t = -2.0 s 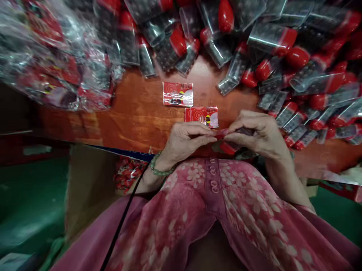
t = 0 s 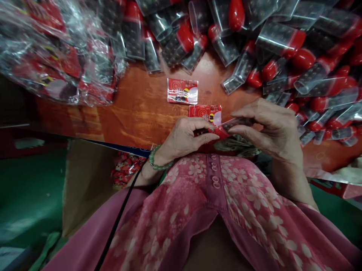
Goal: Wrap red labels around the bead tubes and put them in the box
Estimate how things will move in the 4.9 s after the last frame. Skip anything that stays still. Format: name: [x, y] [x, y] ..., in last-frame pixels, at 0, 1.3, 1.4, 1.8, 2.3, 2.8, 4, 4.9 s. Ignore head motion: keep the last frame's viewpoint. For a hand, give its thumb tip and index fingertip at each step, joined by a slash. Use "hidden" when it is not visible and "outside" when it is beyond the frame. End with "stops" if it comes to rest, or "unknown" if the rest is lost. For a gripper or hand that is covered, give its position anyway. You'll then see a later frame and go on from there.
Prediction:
red-capped bead tube: [233, 126] [225, 127] [223, 123] [214, 106] [214, 97] [209, 96] stops
red label sleeve: [209, 132] [209, 130] [201, 122] [186, 97] [192, 77] [189, 71] [186, 73] [195, 87]
left hand: [220, 138]/[218, 134] [217, 127]/[217, 127] [212, 120]/[210, 107] [202, 107]/[206, 104] [206, 90]/[209, 95] [209, 82]/[211, 86] [207, 80]/[209, 84] [218, 95]/[224, 98]
right hand: [230, 129]/[228, 120] [224, 129]/[225, 119] [227, 123]/[230, 112] [220, 113]/[224, 99] [216, 110]/[227, 101] [208, 113]/[218, 99] [208, 109]/[216, 97] [205, 114]/[228, 104]

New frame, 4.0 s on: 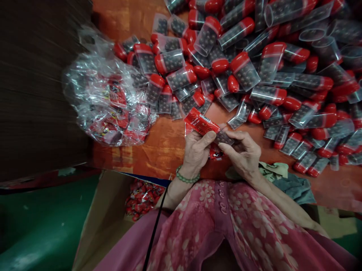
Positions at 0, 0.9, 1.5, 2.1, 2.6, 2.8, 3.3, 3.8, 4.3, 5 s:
red-capped bead tube: [218, 135] [218, 138] [215, 149] [159, 171] hidden hidden hidden hidden hidden hidden
red label sleeve: [202, 124] [209, 133] [213, 146] [157, 171] hidden hidden hidden hidden hidden hidden
red-capped bead tube: hidden hidden hidden hidden hidden hidden hidden hidden [243, 120] [246, 140]
stack of red labels: [215, 153] [215, 153] [215, 153] [215, 153] [217, 148] [216, 150] [222, 148] stops
left hand: [217, 130]/[219, 128] [227, 141]/[231, 138] [220, 157]/[236, 165] [176, 173]/[184, 174] [136, 195]/[134, 186] [184, 173]/[175, 163] [222, 150]/[223, 151] [226, 148]/[225, 150] [232, 156]/[228, 142] [225, 151]/[227, 148]
right hand: [219, 145]/[224, 136] [217, 152]/[235, 141] [219, 165]/[234, 163] [228, 167]/[230, 166] [228, 154]/[224, 149] [229, 152]/[223, 151] [242, 138]/[229, 132] [231, 130]/[220, 126] [246, 127]/[233, 116] [250, 145]/[250, 133]

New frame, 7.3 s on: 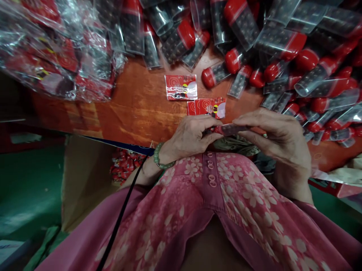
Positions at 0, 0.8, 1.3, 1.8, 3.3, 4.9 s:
red-capped bead tube: [232, 129] [223, 130] [224, 126] [222, 107] [212, 90] [152, 130]
red label sleeve: [211, 131] [210, 130] [201, 128] [197, 94] [202, 81] [149, 129]
left hand: [224, 136]/[223, 130] [220, 134]/[225, 130] [189, 95]/[215, 99] [210, 103]/[208, 110] [215, 90]/[225, 88] [164, 138]/[177, 137]
right hand: [239, 133]/[230, 128] [235, 134]/[225, 131] [232, 128]/[235, 114] [226, 115]/[235, 105] [215, 107]/[227, 107] [191, 148]/[198, 144]

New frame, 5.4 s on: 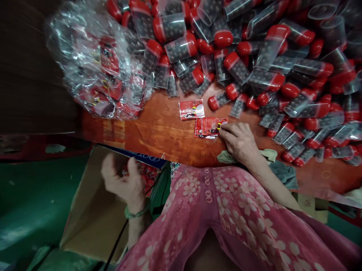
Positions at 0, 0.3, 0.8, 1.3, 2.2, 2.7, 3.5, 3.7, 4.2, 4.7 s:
red-capped bead tube: [239, 106] [239, 106] [241, 104] [244, 118] [230, 143] [232, 143] [223, 148] [222, 143] stops
red label sleeve: hidden [217, 128] [213, 126] [214, 131] [215, 140] [216, 142] [212, 150] [212, 146] [208, 144] [209, 147]
right hand: [222, 136]/[216, 132] [222, 135]/[218, 135] [223, 120]/[230, 105] [244, 126]/[240, 119] [239, 148]/[228, 144] [239, 149]/[230, 144] [227, 147]/[217, 146] [226, 143]/[218, 142] [223, 144]/[217, 142] [221, 146]/[219, 143]

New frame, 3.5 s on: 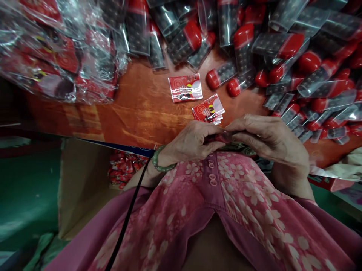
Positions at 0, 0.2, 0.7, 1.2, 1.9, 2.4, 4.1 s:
red-capped bead tube: [229, 137] [227, 131] [225, 128] [223, 132] [238, 124] [236, 119] [226, 111]
red label sleeve: [213, 139] [212, 134] [208, 132] [208, 135] [213, 121] [209, 100] [215, 103]
left hand: [223, 142]/[226, 138] [224, 136]/[223, 135] [221, 136]/[217, 138] [220, 143]/[217, 136] [222, 144]/[219, 116] [223, 118]/[218, 113] [225, 108]/[232, 110]
right hand: [233, 135]/[221, 135] [231, 131]/[221, 130] [227, 132]/[220, 129] [225, 134]/[221, 130] [247, 125]/[239, 116] [235, 128]/[223, 124] [219, 131]/[218, 131]

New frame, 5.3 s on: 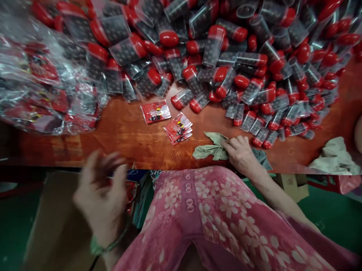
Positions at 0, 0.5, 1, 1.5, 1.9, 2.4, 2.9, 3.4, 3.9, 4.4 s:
red-capped bead tube: hidden [244, 123] [230, 121] [208, 135] [206, 127] [204, 128] [205, 129] [198, 130] [192, 134] [187, 144]
red label sleeve: hidden hidden hidden [179, 125] [179, 127] [176, 127] [175, 129] [174, 132] [172, 140] [173, 146]
stack of red labels: [178, 129] [178, 129] [178, 129] [174, 126] [176, 129] [174, 129] [173, 129] [172, 130] stops
pale green rag: [213, 148] [236, 145] [221, 146] [221, 146] [221, 146] [221, 146] [221, 146] [221, 146] [221, 146] hidden
left hand: [127, 169]/[98, 150] [228, 144]/[226, 144] [209, 137]/[203, 124] [186, 132]/[186, 129] [184, 131]/[182, 124] [183, 134]/[182, 134] [180, 134]/[176, 136] [173, 138]/[178, 137] [175, 141]/[174, 141] [178, 149]/[178, 147]
right hand: [228, 148]/[220, 143] [250, 127]/[240, 121] [232, 123]/[230, 115] [207, 139]/[203, 132] [204, 132]/[202, 127] [203, 132]/[201, 126] [202, 135]/[200, 128] [198, 136]/[195, 130] [191, 141]/[187, 134] [189, 148]/[185, 143]

